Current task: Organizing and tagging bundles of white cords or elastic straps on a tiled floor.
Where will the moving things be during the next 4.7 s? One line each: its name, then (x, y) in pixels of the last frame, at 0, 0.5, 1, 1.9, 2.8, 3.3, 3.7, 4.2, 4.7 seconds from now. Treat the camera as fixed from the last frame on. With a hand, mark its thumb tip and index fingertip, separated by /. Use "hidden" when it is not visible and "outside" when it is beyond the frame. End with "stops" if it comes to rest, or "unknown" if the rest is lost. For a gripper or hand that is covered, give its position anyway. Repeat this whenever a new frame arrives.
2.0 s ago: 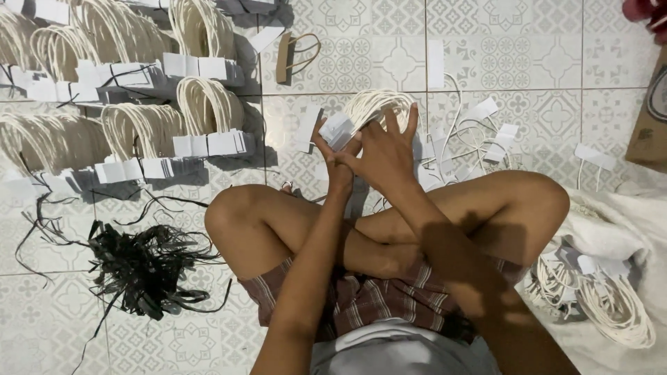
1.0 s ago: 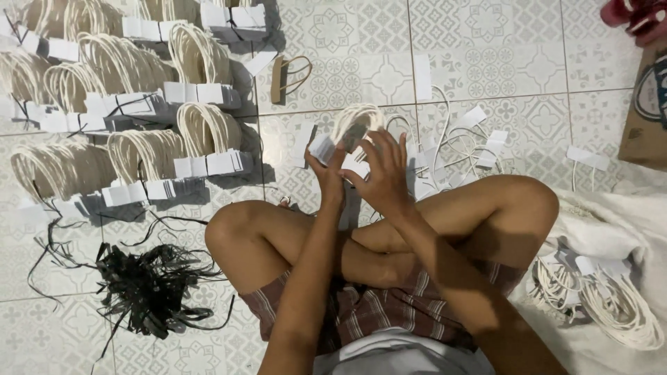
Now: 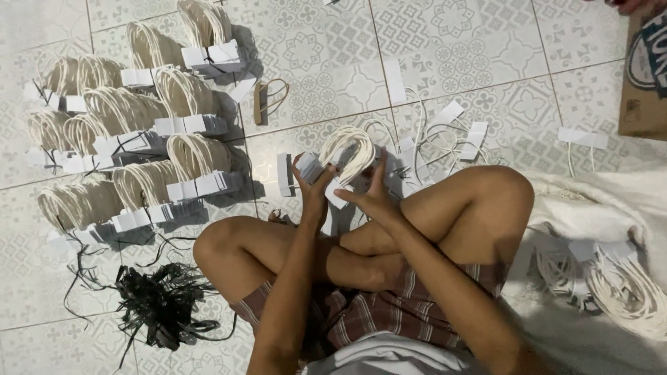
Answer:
bundle of white cord handles with paper tabs: (340, 160) (332, 143) (340, 135) (353, 133) (328, 131) (292, 129) (280, 141) (279, 138) (285, 131)
long white cord with a paper tab at one end: hidden hidden hidden hidden hidden hidden (347, 163) (401, 83) (393, 78)
left hand: (331, 166)/(305, 153) (329, 155)/(297, 155) (333, 150)/(307, 143) (336, 152)/(331, 142) (321, 148)/(293, 151) (284, 135)/(249, 142) (263, 152)/(262, 154) (263, 148)/(263, 149) (271, 146)/(268, 140)
right hand: (332, 188)/(385, 148) (333, 187)/(335, 157) (335, 160)/(346, 166) (333, 165)/(360, 154) (325, 181)/(324, 142) (366, 175)/(364, 171) (363, 172)/(364, 168) (409, 102)/(403, 96) (399, 67)/(393, 62)

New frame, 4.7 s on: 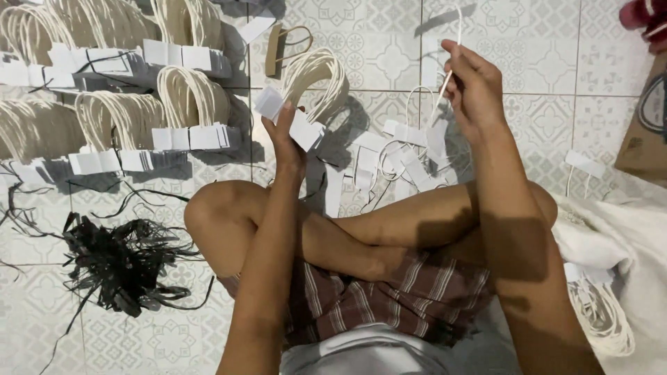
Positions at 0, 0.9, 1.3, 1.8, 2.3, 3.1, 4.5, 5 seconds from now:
bundle of white cord handles with paper tabs: (304, 94) (315, 100) (317, 99) (319, 98) (319, 98) (319, 96) (316, 98) (339, 124)
long white cord with a paper tab at one end: (452, 63) (394, 45) stops
curved white cord without a tab: hidden hidden hidden hidden hidden (430, 125) (327, 32) (327, 32)
white cord handle with a paper tab: hidden hidden (402, 150) (416, 133) (416, 135) (410, 152) stops
left hand: (287, 109)/(281, 101) (298, 106)/(273, 105) (300, 105)/(274, 106) (302, 104)/(275, 103) (303, 101)/(276, 102) (303, 102)/(277, 102) (302, 104)/(272, 103) (328, 128)/(288, 119)
right hand: (456, 51)/(445, 44) (386, 183)/(389, 159) (404, 152)/(403, 145) (462, 125)/(452, 118) (454, 131)/(449, 120) (437, 125)/(431, 120) (367, 185)/(369, 159) (385, 165)/(411, 146)

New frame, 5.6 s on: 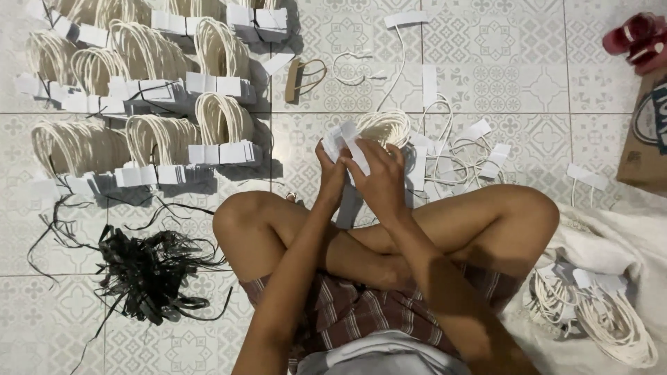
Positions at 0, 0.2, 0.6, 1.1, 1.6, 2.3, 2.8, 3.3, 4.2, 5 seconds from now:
bundle of white cord handles with paper tabs: (373, 132) (370, 129) (367, 129) (368, 131) (360, 137) (384, 165) (383, 166) (371, 148) (375, 162) (389, 172)
white cord handle with a paper tab: (361, 144) (356, 150) (358, 154) (357, 157) hidden hidden hidden hidden hidden hidden
left hand: (345, 146)/(322, 142) (335, 142)/(321, 139) (324, 148)/(323, 137) (331, 145)/(322, 139) (348, 145)/(318, 133) (375, 170)/(357, 137) (377, 170)/(360, 140) (363, 151)/(335, 135) (361, 166)/(331, 147) (391, 183)/(346, 146)
right hand: (341, 159)/(356, 141) (340, 162)/(351, 142) (335, 166)/(344, 143) (340, 165)/(344, 146) (352, 167)/(362, 151) (402, 167)/(390, 129) (399, 169)/(387, 145) (355, 192)/(358, 145) (355, 208)/(355, 141) (408, 199)/(393, 188)

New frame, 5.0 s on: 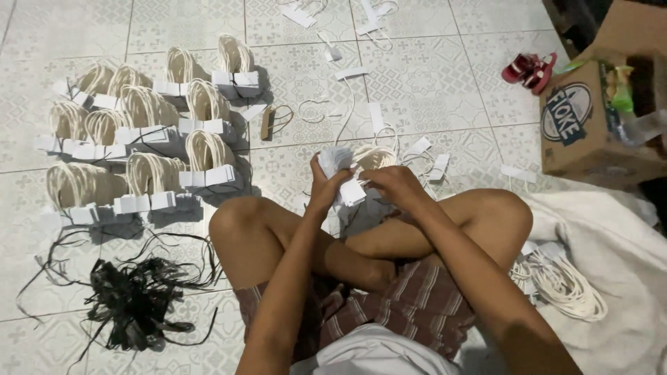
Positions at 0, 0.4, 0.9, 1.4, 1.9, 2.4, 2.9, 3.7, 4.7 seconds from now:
bundle of white cord handles with paper tabs: (356, 166) (321, 149) (324, 151) (325, 146) (329, 147) (332, 147) (342, 157) (352, 138) (348, 162)
white cord handle with a paper tab: (363, 187) (391, 163) (380, 183) (380, 183) (380, 183) (380, 183) (380, 183) hidden hidden
white cord handle with a paper tab: hidden (387, 139) (387, 139) (386, 144) (389, 155) (390, 140) (333, 145) (337, 143) hidden
left hand: (356, 167)/(322, 151) (315, 154)/(282, 161) (319, 151)/(289, 158) (320, 146)/(292, 153) (323, 144)/(296, 151) (324, 144)/(299, 152) (332, 148)/(312, 152) (328, 146)/(316, 151) (343, 155)/(316, 155)
right hand: (376, 188)/(362, 178) (400, 144)/(398, 135) (408, 170)/(407, 169) (395, 137)/(389, 137) (388, 157)/(384, 153) (410, 141)/(400, 132) (348, 134)/(340, 132) (327, 154)/(332, 136) (349, 193)/(352, 161)

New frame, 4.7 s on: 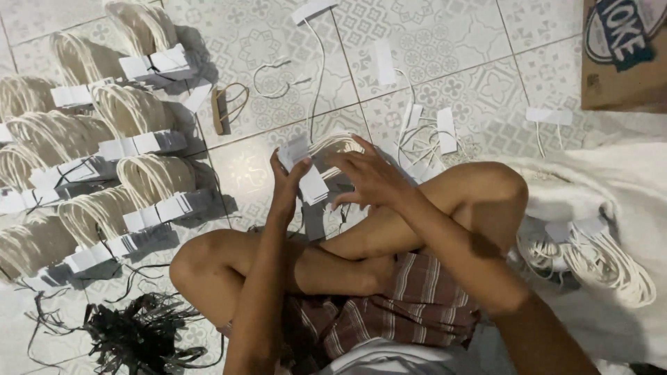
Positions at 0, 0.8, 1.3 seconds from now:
bundle of white cord handles with paper tabs: (321, 159) (323, 171) (287, 145)
left hand: (311, 156)/(281, 149) (313, 171)/(286, 157) (273, 154)/(248, 151)
right hand: (329, 203)/(325, 160) (337, 212)/(309, 161) (424, 137)/(411, 131)

